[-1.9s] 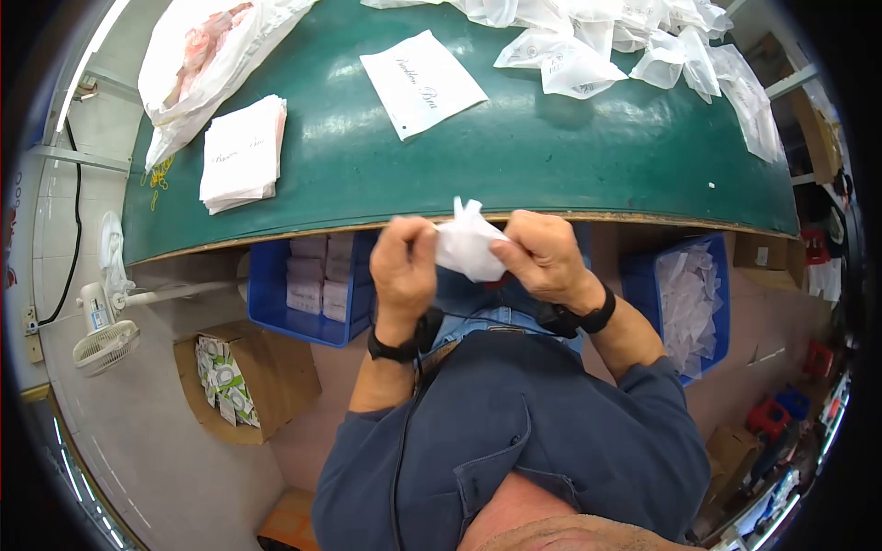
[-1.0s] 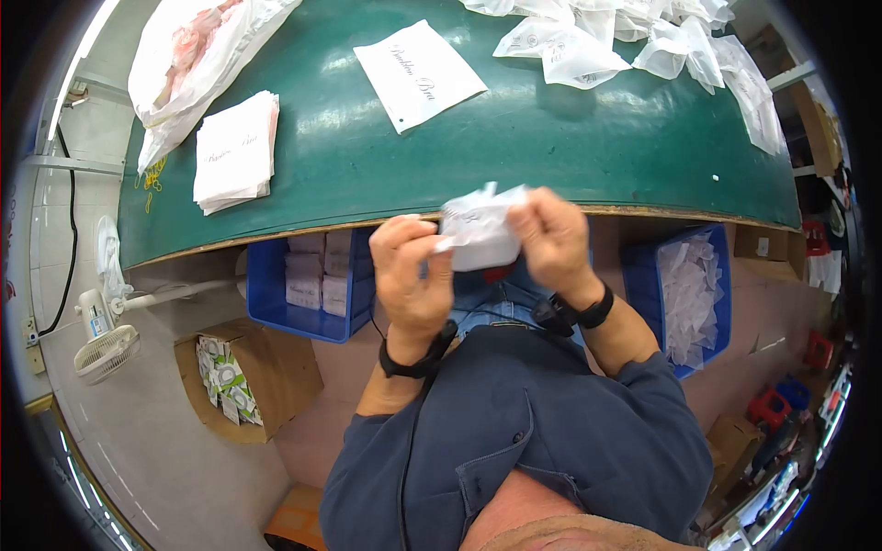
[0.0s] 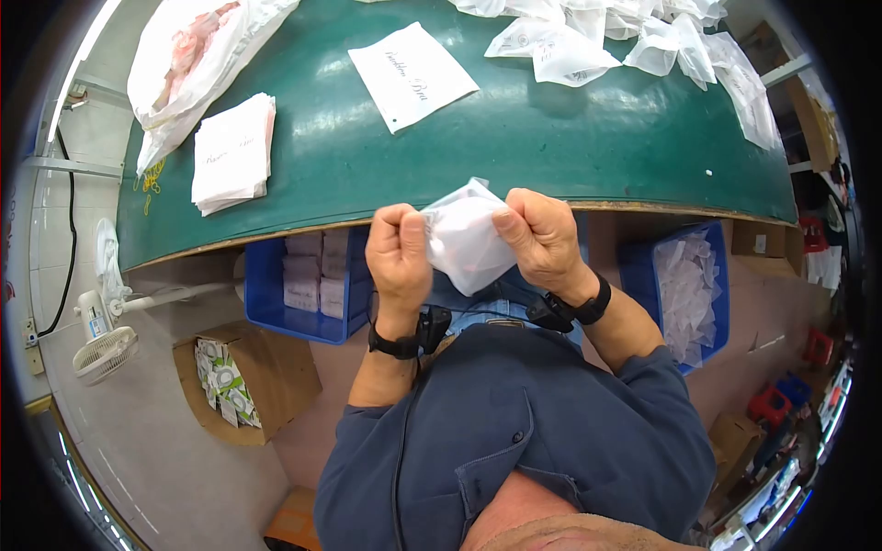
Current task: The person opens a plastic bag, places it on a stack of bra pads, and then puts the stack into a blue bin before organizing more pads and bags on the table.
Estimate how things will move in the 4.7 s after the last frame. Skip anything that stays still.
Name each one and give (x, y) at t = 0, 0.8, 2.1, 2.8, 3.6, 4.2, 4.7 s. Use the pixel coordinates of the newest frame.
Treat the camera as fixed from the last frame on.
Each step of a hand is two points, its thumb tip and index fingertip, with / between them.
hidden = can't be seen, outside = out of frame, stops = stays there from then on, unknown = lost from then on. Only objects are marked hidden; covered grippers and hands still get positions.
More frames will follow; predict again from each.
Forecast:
frosted printed plastic bag: (469, 238) (464, 193) (476, 245) (462, 200) (467, 184) (489, 218) (472, 176)
left hand: (413, 218)/(415, 216) (448, 209)/(436, 199) (435, 230)/(432, 234) (467, 231)/(449, 219) (393, 209)/(398, 200) (428, 227)/(428, 236) (402, 213)/(410, 212)
right hand: (495, 215)/(511, 232) (499, 171)/(475, 192) (490, 201)/(511, 223) (496, 185)/(505, 198) (525, 137)/(523, 151) (515, 124)/(530, 115) (546, 121)/(548, 129)

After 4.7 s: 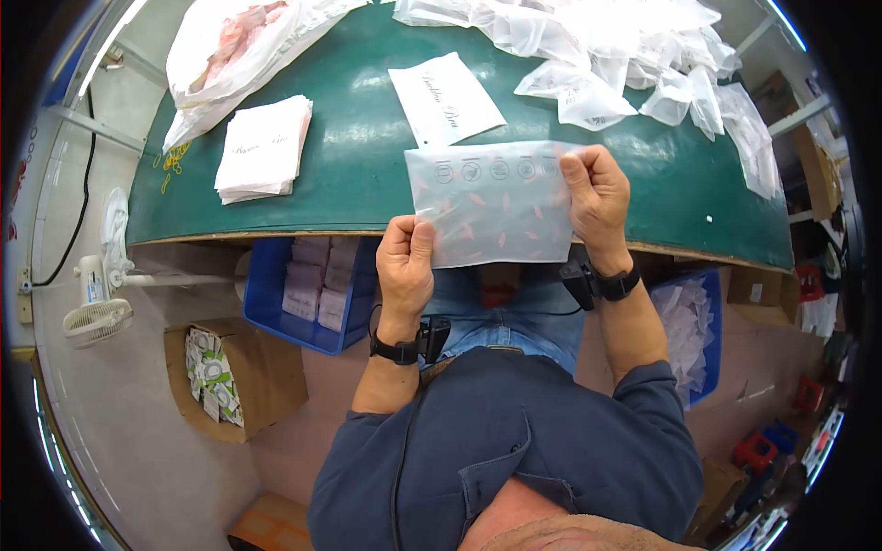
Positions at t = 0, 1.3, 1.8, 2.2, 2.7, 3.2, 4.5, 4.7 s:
frosted printed plastic bag: (495, 202) (474, 232) (289, 154) (266, 147) stops
frosted printed plastic bag: (445, 101) (445, 101) (445, 101) (445, 101) (439, 104) (458, 136) (490, 209) (487, 205)
left hand: (428, 228)/(434, 228) (415, 232)/(419, 228) (226, 169)/(236, 170) (212, 150)/(214, 152) (362, 120)/(366, 115) (440, 150)/(446, 134) (490, 210)/(492, 209) (481, 216)/(482, 210)
right hand: (568, 159)/(568, 167) (489, 185)/(499, 181) (446, 170)/(450, 169) (442, 176)/(445, 168) (431, 157)/(435, 122) (488, 121)/(497, 107) (513, 212)/(511, 216) (519, 202)/(521, 206)

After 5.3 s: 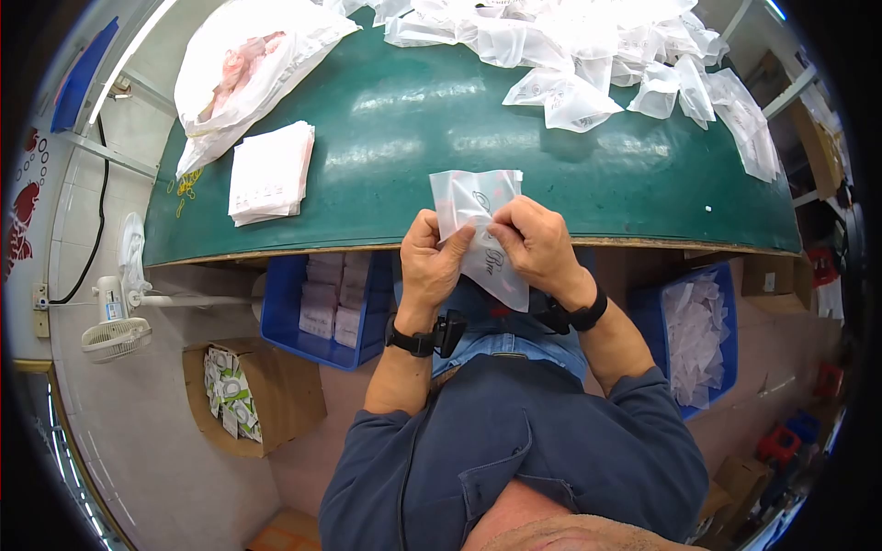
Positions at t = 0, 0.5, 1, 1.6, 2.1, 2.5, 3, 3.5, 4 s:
frosted printed plastic bag: (480, 230) (493, 237) (481, 247) (479, 272) (506, 262) (476, 269) (470, 285) (476, 277) (481, 265)
left hand: (467, 230)/(461, 211) (482, 238)/(481, 230) (467, 243)/(468, 243) (472, 252)/(472, 251) (445, 245)/(447, 242) (466, 257)/(469, 256) (473, 260)/(468, 256) (426, 249)/(429, 254) (469, 256)/(469, 242)
right hand: (492, 230)/(499, 224) (491, 237)/(498, 236) (495, 239)/(503, 241) (493, 259)/(507, 257) (509, 260)/(527, 270) (493, 264)/(504, 275) (473, 286)/(484, 285) (494, 266)/(498, 275) (490, 255)/(496, 263)

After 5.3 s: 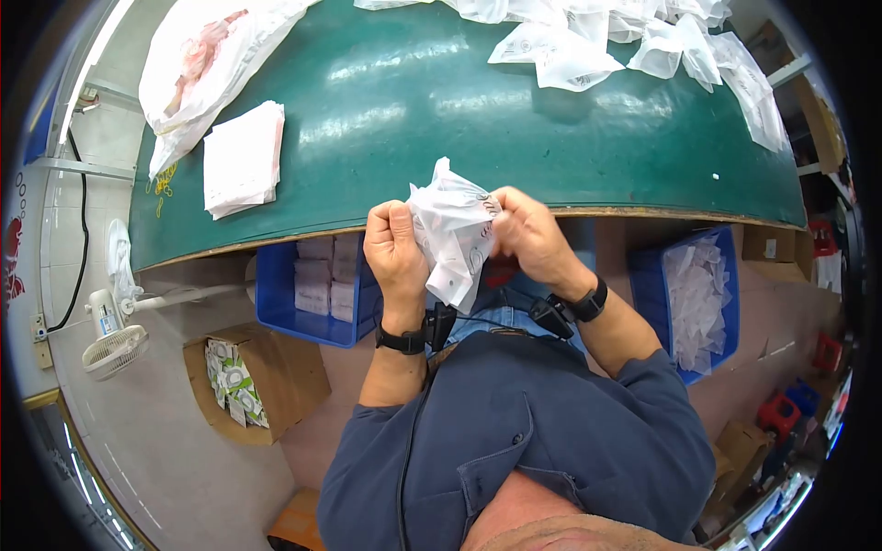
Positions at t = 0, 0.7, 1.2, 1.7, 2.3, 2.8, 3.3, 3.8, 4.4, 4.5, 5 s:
frosted printed plastic bag: (452, 231) (479, 227) (485, 210) (477, 225) (479, 221) (475, 226) (480, 218) (496, 222) (473, 218) (469, 216) (461, 226)
left hand: (398, 208)/(408, 210) (477, 235)/(472, 223) (492, 241)/(475, 216) (472, 238)/(468, 223) (467, 233)/(463, 225) (459, 226)/(454, 222) (462, 247)/(440, 214) (502, 258)/(487, 228) (480, 246)/(474, 233) (469, 242)/(465, 231) (432, 242)/(433, 233)
right hand: (485, 211)/(484, 230) (499, 197)/(474, 219) (497, 199)/(468, 209) (481, 227)/(462, 234) (484, 226)/(475, 254) (476, 234)/(470, 259) (506, 208)/(484, 234) (485, 242)/(475, 228) (475, 244)/(466, 229) (480, 245)/(475, 228) (484, 245)/(490, 236)

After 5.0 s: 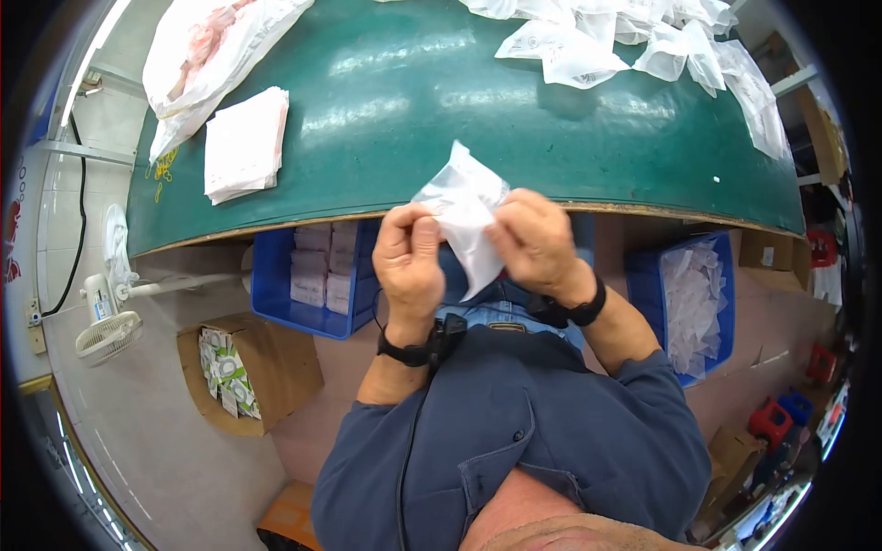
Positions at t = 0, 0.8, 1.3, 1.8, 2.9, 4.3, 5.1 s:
frosted printed plastic bag: (464, 214) (478, 217) (472, 227) (479, 241) (473, 208) (497, 205) (508, 246)
left hand: (435, 229)/(436, 219) (463, 230)/(460, 227) (447, 227)/(442, 224) (456, 234)/(452, 233) (399, 202)/(408, 205) (442, 194)/(450, 194) (466, 189)/(447, 177)
right hand: (487, 234)/(493, 225) (487, 225)/(500, 230) (505, 219)/(518, 225) (510, 224)/(525, 232) (538, 157)/(535, 171) (540, 161)/(534, 174) (519, 232)/(521, 222)

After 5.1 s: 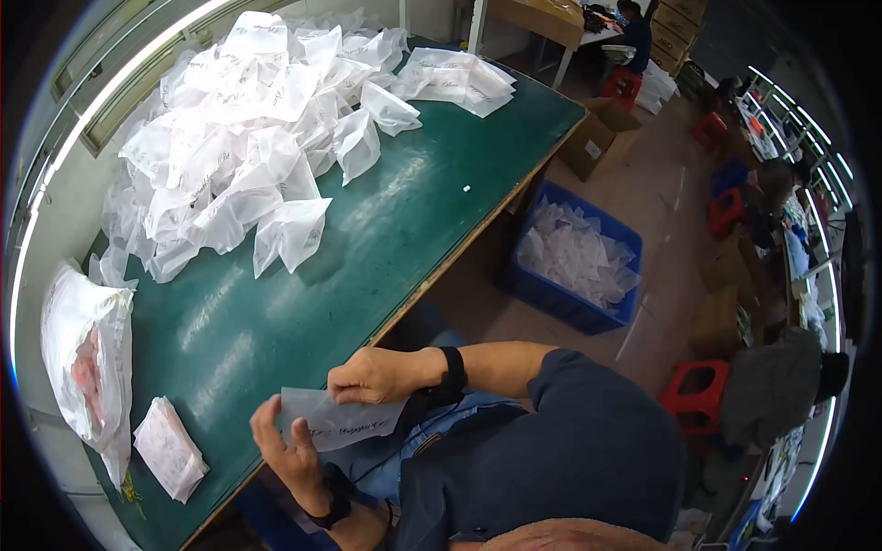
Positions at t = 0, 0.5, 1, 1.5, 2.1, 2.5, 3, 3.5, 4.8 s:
frosted printed plastic bag: (340, 416) (311, 432) (256, 460) (127, 469) (154, 467) hidden hidden hidden hidden
stack of frosted plastic bags: (170, 449) (170, 449) (170, 449) (170, 449) (170, 449) (171, 459) (182, 468) (208, 495) (179, 429)
left hand: (278, 414)/(267, 412) (273, 443)/(275, 443) (232, 488)/(238, 486) (129, 497)/(124, 493) (176, 511)/(176, 510) (168, 502)/(171, 490) (182, 515)/(183, 508) (210, 515)/(207, 514) (190, 463)/(158, 469)
right hand: (341, 401)/(337, 393) (343, 394)/(345, 388) (257, 402)/(263, 402) (132, 446)/(130, 444) (151, 444)/(147, 433) (153, 444)/(152, 423) (162, 450)/(167, 434) (184, 484)/(182, 467) (182, 440)/(158, 410)

